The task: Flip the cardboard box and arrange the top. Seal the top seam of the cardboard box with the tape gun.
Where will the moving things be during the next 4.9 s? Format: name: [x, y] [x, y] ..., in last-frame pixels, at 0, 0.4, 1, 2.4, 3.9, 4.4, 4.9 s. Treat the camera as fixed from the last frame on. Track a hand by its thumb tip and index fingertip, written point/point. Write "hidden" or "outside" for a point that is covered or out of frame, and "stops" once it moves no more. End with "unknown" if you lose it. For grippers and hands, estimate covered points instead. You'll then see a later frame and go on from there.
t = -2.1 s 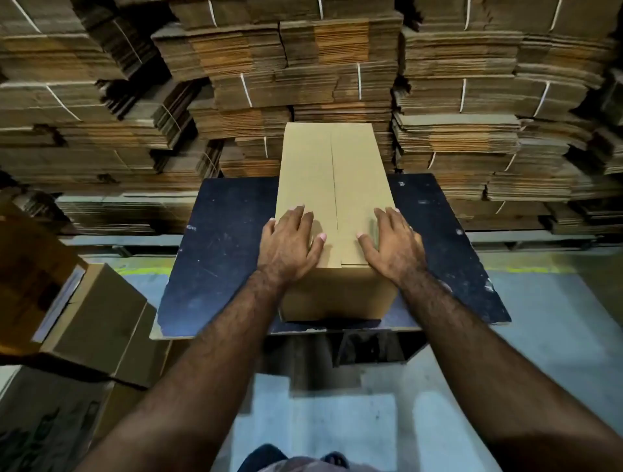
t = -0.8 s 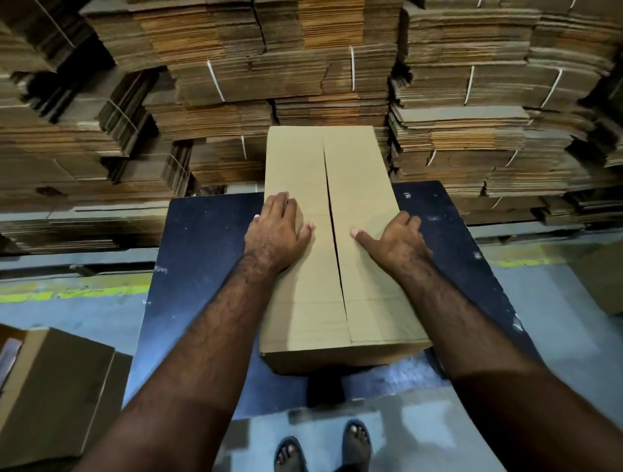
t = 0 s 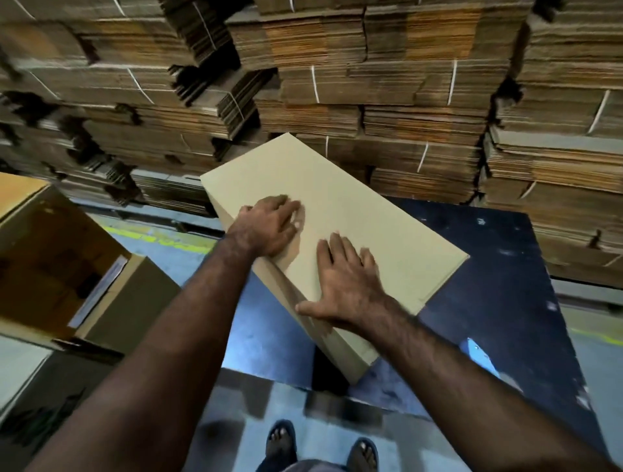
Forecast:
plain tan cardboard box: [331, 248] [349, 247] [356, 251] [322, 239] [367, 262] stops
blue tape gun with tape roll: [487, 368] [487, 368] [487, 368] [516, 380] [289, 177] [264, 168] [307, 163]
left hand: [298, 223]/[295, 204] [324, 225]/[317, 213] [261, 213]/[254, 190] [454, 303]/[426, 241] [291, 136]/[287, 153] [270, 141]/[273, 157] [271, 150]/[269, 161]
right hand: [295, 307]/[323, 240] [383, 293]/[374, 239] [331, 231]/[353, 210] [501, 369]/[521, 355] [299, 212]/[320, 163] [285, 199]/[297, 152] [318, 186]/[313, 145]

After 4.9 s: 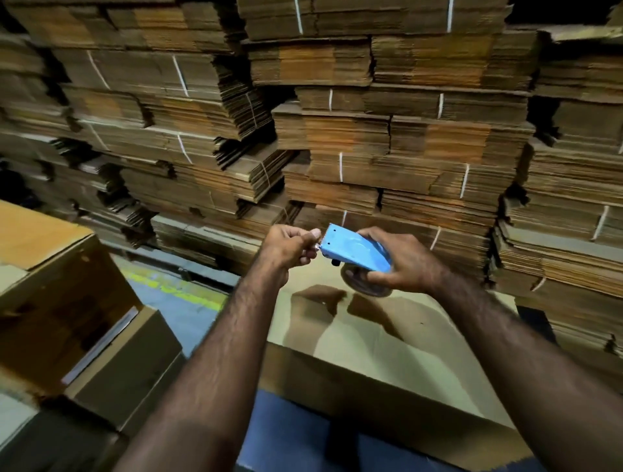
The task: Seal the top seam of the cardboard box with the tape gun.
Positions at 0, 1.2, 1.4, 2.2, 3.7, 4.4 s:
plain tan cardboard box: [389, 358] [389, 358] [389, 358] [397, 347] [387, 338] [374, 333]
blue tape gun with tape roll: [360, 257] [294, 271] [290, 272] [301, 275] [377, 289] [439, 302]
left hand: [316, 232]/[314, 244] [260, 268]/[258, 278] [262, 267]/[257, 277] [273, 285]/[280, 257] [319, 292]/[314, 260] [320, 271]/[280, 247]
right hand: [362, 274]/[358, 234] [292, 286]/[300, 258] [289, 285]/[299, 258] [297, 285]/[298, 261] [360, 297]/[360, 272] [418, 304]/[414, 284]

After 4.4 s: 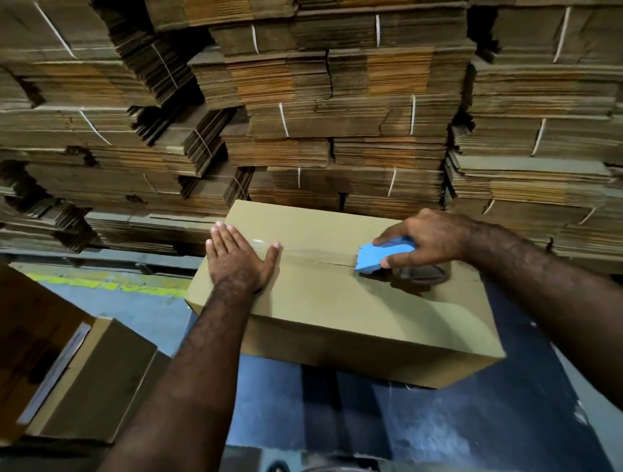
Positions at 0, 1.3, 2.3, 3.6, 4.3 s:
plain tan cardboard box: [346, 290] [351, 293] [349, 289] [322, 281] [319, 277]
blue tape gun with tape roll: [397, 260] [456, 282] [561, 298] [568, 304] [575, 286]
left hand: [276, 245]/[227, 227] [382, 324]/[351, 254] [466, 351]/[426, 265] [500, 350]/[457, 269] [478, 330]/[441, 259]
right hand: [380, 260]/[374, 238] [414, 276]/[407, 256] [492, 283]/[478, 259] [505, 303]/[486, 265] [513, 290]/[493, 250]

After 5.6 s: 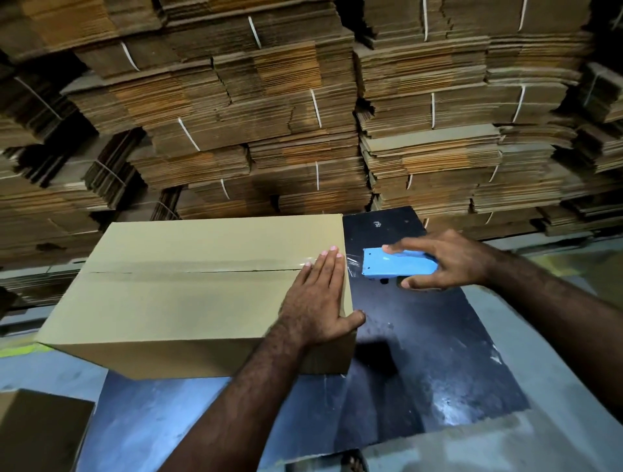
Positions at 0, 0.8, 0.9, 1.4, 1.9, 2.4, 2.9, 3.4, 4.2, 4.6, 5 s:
plain tan cardboard box: [212, 292] [209, 289] [207, 289] [206, 297] [215, 301] [220, 300] [220, 299] [241, 296] [240, 294] [243, 295] [238, 293]
blue tape gun with tape roll: [401, 265] [382, 320] [389, 326] [389, 348] stops
left hand: [361, 310]/[340, 252] [365, 306]/[342, 251] [366, 304]/[341, 250] [350, 286]/[340, 251] [349, 290]/[339, 255] [302, 290]/[299, 257] [246, 295]/[248, 262] [99, 298]/[87, 275] [64, 307]/[64, 278] [50, 321]/[64, 288] [52, 320]/[65, 282]
right hand: [405, 278]/[387, 242] [370, 335]/[381, 309] [377, 346]/[386, 323] [404, 281]/[406, 266] [348, 261]/[342, 256] [312, 270]/[325, 248] [280, 288]/[292, 256] [256, 283]/[284, 256] [118, 312]/[152, 277] [57, 325]/[77, 286] [201, 285]/[219, 254]

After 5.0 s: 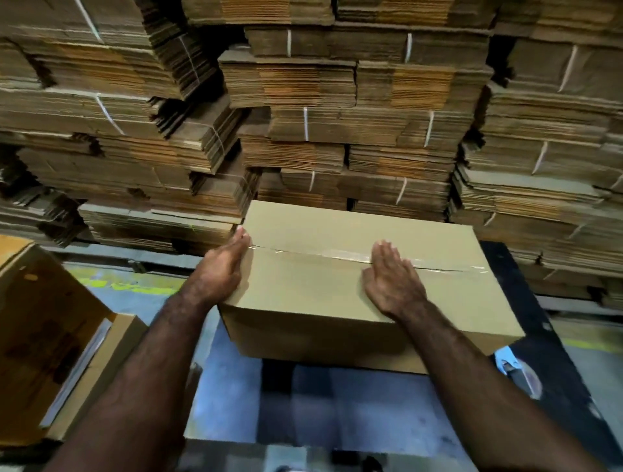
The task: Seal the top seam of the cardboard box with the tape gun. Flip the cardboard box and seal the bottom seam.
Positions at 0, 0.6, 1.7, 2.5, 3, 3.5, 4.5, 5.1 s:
plain tan cardboard box: [365, 282] [352, 271] [373, 274] [378, 293] stops
blue tape gun with tape roll: [518, 372] hidden [523, 367] [584, 460] [485, 458] [462, 404] [467, 393] [449, 399]
left hand: [235, 262]/[247, 231] [318, 277]/[301, 265] [473, 391]/[420, 305] [463, 314]/[481, 356] [397, 351]/[398, 351] [339, 319]/[342, 326] [334, 324]/[316, 308] [318, 337]/[297, 321]
right hand: [366, 267]/[377, 243] [417, 246]/[436, 226] [495, 374]/[506, 357] [537, 425]/[494, 372] [440, 454]/[449, 370] [436, 410]/[425, 331] [440, 398]/[426, 321] [423, 411]/[406, 318]

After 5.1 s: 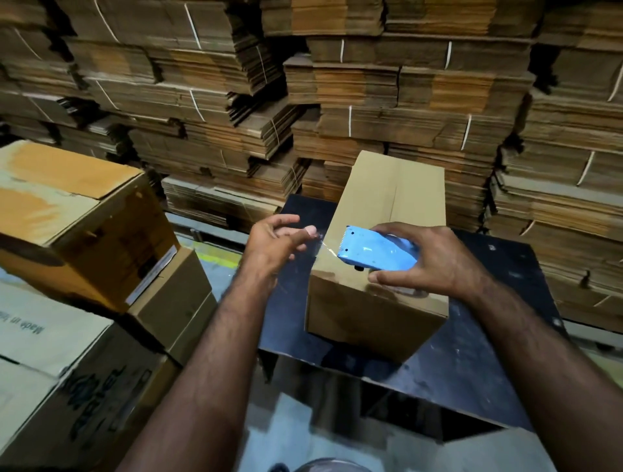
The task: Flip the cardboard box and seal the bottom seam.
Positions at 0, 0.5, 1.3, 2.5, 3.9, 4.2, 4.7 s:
plain tan cardboard box: [384, 251] [384, 251] [384, 251] [384, 251] [375, 241] stops
blue tape gun with tape roll: [382, 253] [397, 226] [383, 274] [347, 269] [397, 268] [393, 270] [418, 277]
left hand: [312, 229]/[301, 222] [321, 188]/[320, 188] [317, 254]/[313, 258] [301, 260]/[297, 257] [313, 269]/[313, 248] [317, 268]/[316, 245] [337, 276]/[342, 251]
right hand: [371, 275]/[375, 225] [383, 254]/[391, 197] [372, 290]/[369, 246] [335, 279]/[341, 245] [386, 281]/[380, 247] [381, 284]/[377, 250] [407, 288]/[399, 256]

